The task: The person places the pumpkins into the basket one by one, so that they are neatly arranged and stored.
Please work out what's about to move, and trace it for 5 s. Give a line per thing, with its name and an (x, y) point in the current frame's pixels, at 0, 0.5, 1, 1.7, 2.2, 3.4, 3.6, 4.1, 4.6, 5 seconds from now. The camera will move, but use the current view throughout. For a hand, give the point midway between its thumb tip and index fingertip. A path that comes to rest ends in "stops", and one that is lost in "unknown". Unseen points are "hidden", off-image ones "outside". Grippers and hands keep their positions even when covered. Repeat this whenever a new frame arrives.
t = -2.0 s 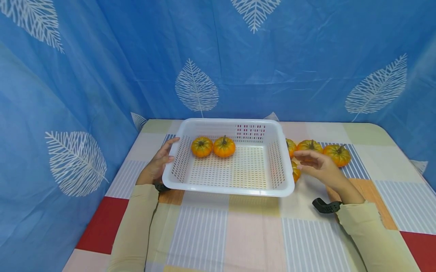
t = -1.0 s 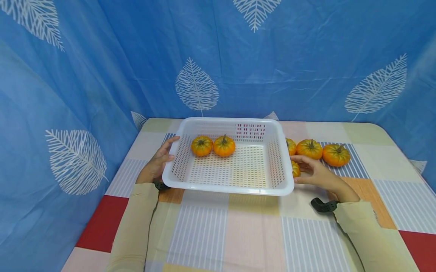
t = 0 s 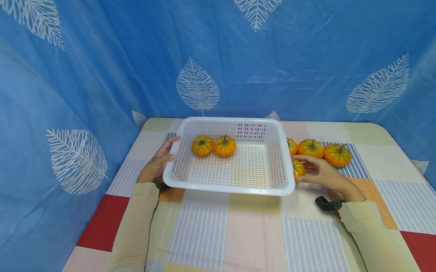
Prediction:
small orange pumpkin: (298, 169) (300, 168) (304, 160) (307, 155) (306, 153) (290, 146) (286, 144) (276, 141) (265, 137) (257, 134)
right hand: (297, 168) (303, 165) (310, 160) (316, 154) (316, 152) (300, 144) (295, 143) (282, 139) (271, 135) (262, 132)

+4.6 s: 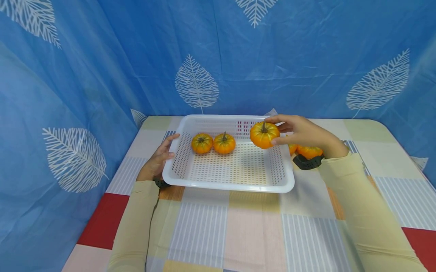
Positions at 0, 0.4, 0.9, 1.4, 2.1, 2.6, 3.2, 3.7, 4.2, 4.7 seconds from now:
small orange pumpkin: (264, 134) (256, 132) (248, 131) (246, 133) (245, 140) (246, 143) stops
right hand: (271, 132) (261, 129) (254, 127) (251, 131) (251, 137) (251, 140) (250, 142) (251, 138) (253, 135) (259, 135)

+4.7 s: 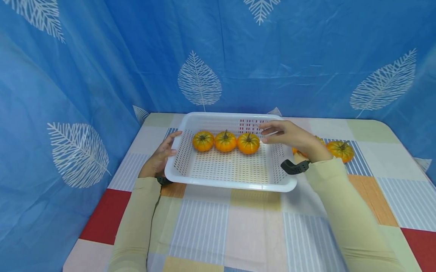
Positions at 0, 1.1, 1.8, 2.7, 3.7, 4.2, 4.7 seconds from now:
right hand: (263, 134) (281, 143) (291, 150) (324, 138) (354, 131) (354, 137) (349, 144)

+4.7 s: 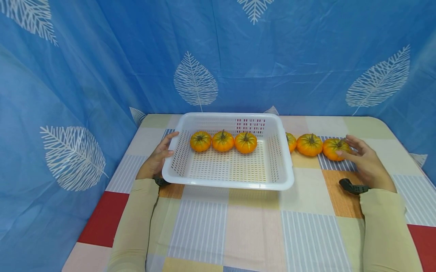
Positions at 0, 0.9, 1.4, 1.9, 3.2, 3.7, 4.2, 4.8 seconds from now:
small orange pumpkin: (337, 149) (337, 149) (339, 145) (339, 139) (318, 136) (310, 139) (302, 142) (288, 143)
right hand: (345, 141) (343, 144) (346, 141) (346, 134) (325, 132) (317, 136) (309, 140) (294, 141)

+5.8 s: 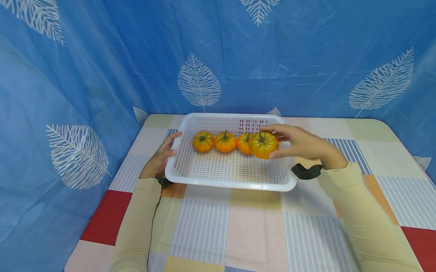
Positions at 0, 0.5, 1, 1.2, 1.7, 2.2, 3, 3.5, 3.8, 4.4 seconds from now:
small orange pumpkin: (264, 145) (250, 146) (241, 149) (238, 150) (229, 151) (221, 152) (212, 158) (209, 160) (209, 161) (204, 162)
right hand: (267, 143) (252, 144) (243, 147) (239, 147) (230, 149) (222, 150) (213, 156) (210, 159) (209, 160) (206, 159)

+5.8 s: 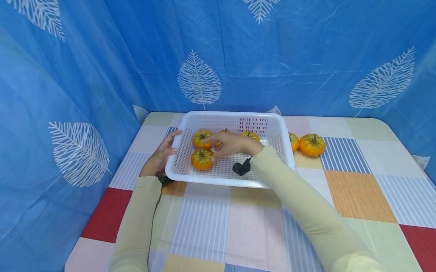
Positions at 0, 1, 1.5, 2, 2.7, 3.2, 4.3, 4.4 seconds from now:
right hand: (208, 151) (218, 139) (225, 137) (240, 136) (267, 137) (283, 137) (313, 126) (314, 125)

